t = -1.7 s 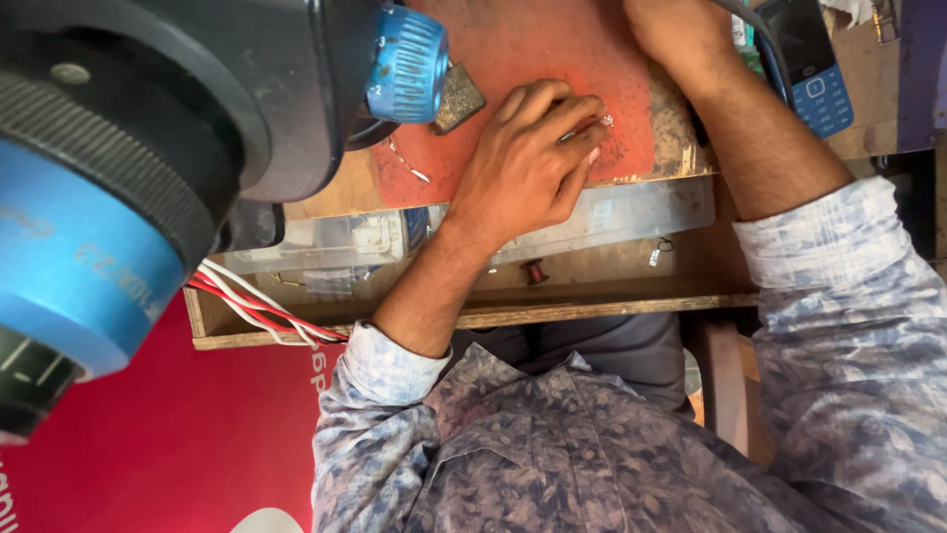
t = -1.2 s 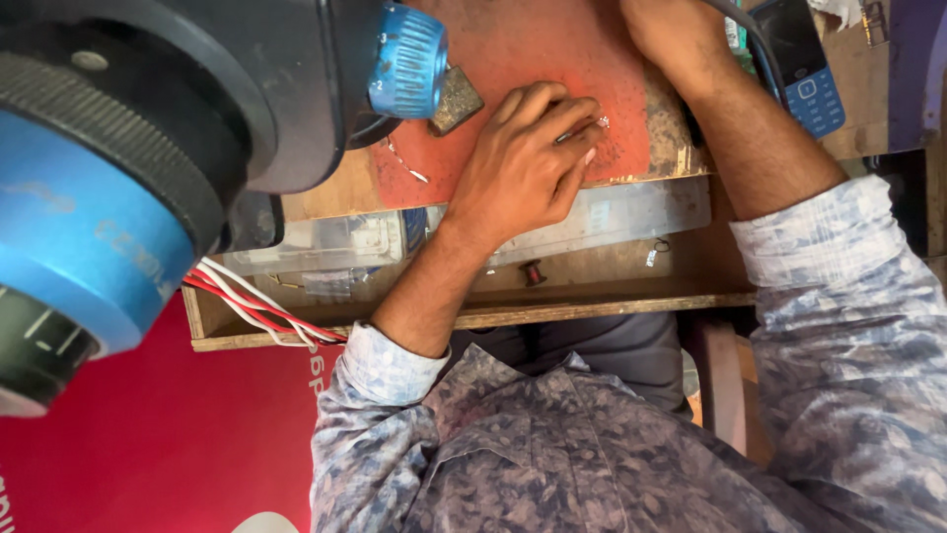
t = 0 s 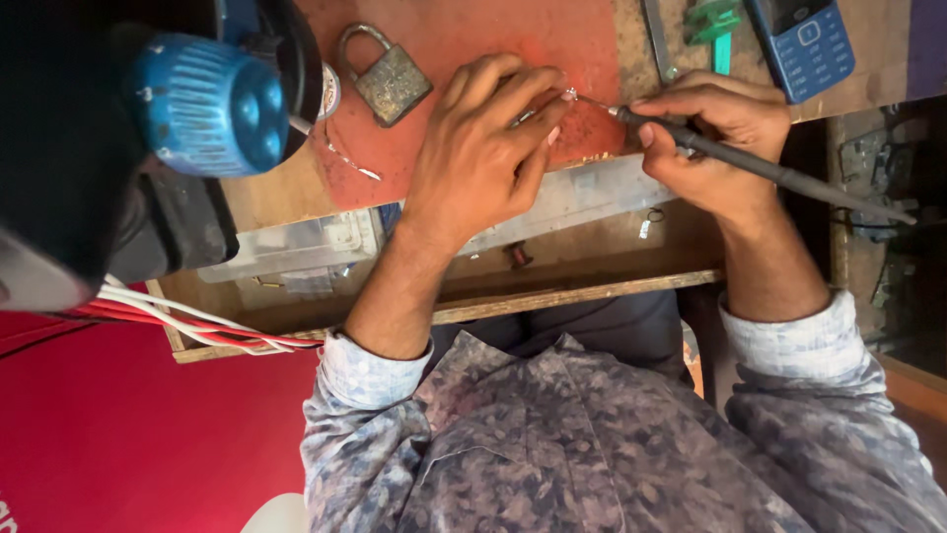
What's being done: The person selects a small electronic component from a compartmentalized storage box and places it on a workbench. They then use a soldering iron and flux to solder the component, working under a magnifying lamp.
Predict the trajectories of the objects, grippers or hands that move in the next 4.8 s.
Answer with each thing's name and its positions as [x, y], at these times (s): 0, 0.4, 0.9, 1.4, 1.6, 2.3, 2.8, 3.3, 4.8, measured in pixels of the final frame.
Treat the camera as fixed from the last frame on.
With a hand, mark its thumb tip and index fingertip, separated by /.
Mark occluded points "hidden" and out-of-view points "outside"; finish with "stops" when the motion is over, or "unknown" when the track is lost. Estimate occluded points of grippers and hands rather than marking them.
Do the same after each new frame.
right hand: [642, 122]/[646, 108] [638, 120]/[642, 108] [663, 89]/[667, 78] [646, 108]/[650, 101] [642, 116]/[645, 108] stops

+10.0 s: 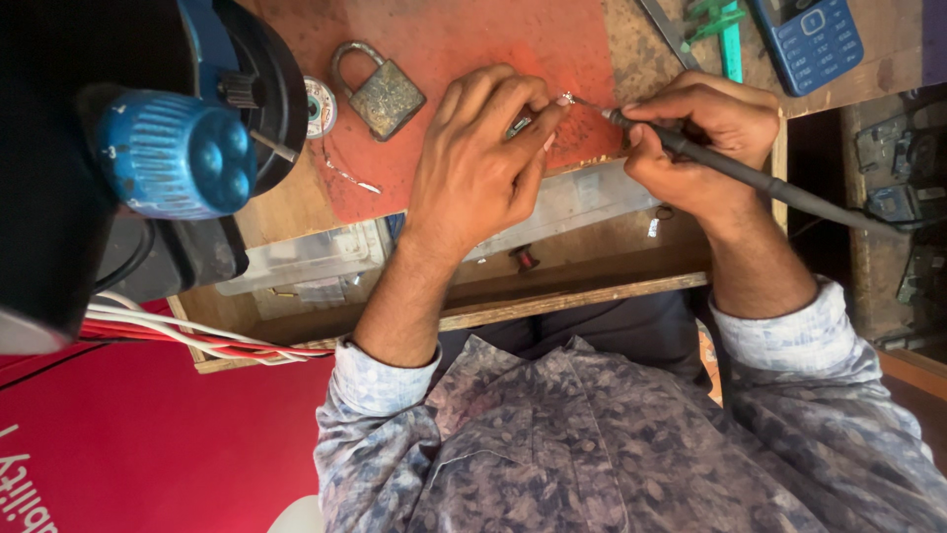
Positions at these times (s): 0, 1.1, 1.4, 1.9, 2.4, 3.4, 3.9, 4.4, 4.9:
flux syringe with green plunger: [710, 12] [715, 21] [690, 89] [676, 91] [679, 92] [689, 86] [682, 91] [678, 102] [675, 105]
gray soldering iron: [725, 164] [792, 100] [767, 109] [752, 116] [754, 116] [785, 118] [768, 117] [751, 129] [739, 153]
left hand: [544, 142]/[563, 110] [544, 158]/[550, 133] [546, 158]/[552, 133] [545, 156]/[547, 136] [544, 157]/[546, 138] [544, 150]/[548, 117] [548, 148]/[552, 110] stops
right hand: [633, 121]/[640, 108] [788, 24]/[790, 9] [748, 84]/[763, 66] [738, 83]/[746, 66] [743, 82]/[747, 67] [758, 65]/[780, 54] [746, 78]/[757, 61] [717, 96]/[733, 85] [709, 120]/[729, 123]

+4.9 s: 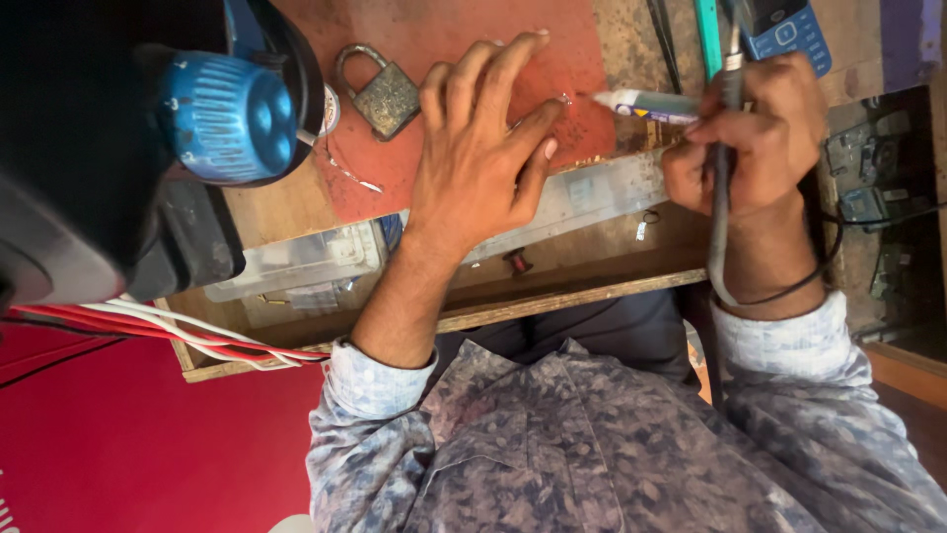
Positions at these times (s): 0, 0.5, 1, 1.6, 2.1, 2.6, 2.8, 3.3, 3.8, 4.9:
flux syringe with green plunger: [663, 107] [641, 20] [648, 34] stops
gray soldering iron: [725, 148] [684, 95] [646, 176] [698, 182] [698, 184] [697, 184] [700, 186] [704, 182] stops
right hand: [695, 118]/[715, 120] [637, 70]/[660, 54] [609, 102]/[601, 101] [631, 131]/[641, 120] [624, 132]/[638, 127] [621, 130]/[636, 127] [623, 129]/[638, 126] [630, 128]/[642, 124] stops

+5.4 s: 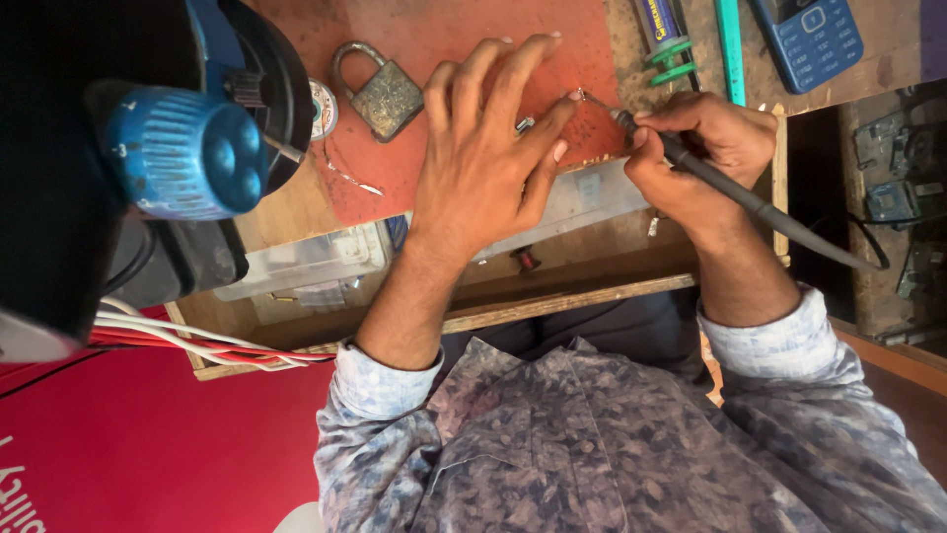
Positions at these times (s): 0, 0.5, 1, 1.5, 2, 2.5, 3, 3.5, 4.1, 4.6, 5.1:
gray soldering iron: [719, 181] [748, 163] [746, 166] [723, 199] [725, 180] stops
left hand: [558, 150]/[560, 110] [553, 106]/[545, 85] [566, 112]/[573, 88] [568, 107]/[581, 53] [552, 145]/[566, 109] [547, 150]/[564, 107] [546, 148]/[562, 105] [549, 146]/[564, 103] [550, 147]/[567, 103] [543, 143]/[563, 102] [539, 130]/[558, 99]
right hand: [643, 124]/[656, 118] [688, 97]/[690, 109] [687, 98]/[682, 100] [652, 136]/[662, 131] [642, 128]/[648, 114] [640, 133]/[647, 121] [634, 130]/[642, 117] [632, 128]/[641, 116] [638, 124]/[645, 112] [633, 131]/[642, 118] [633, 131]/[642, 117]

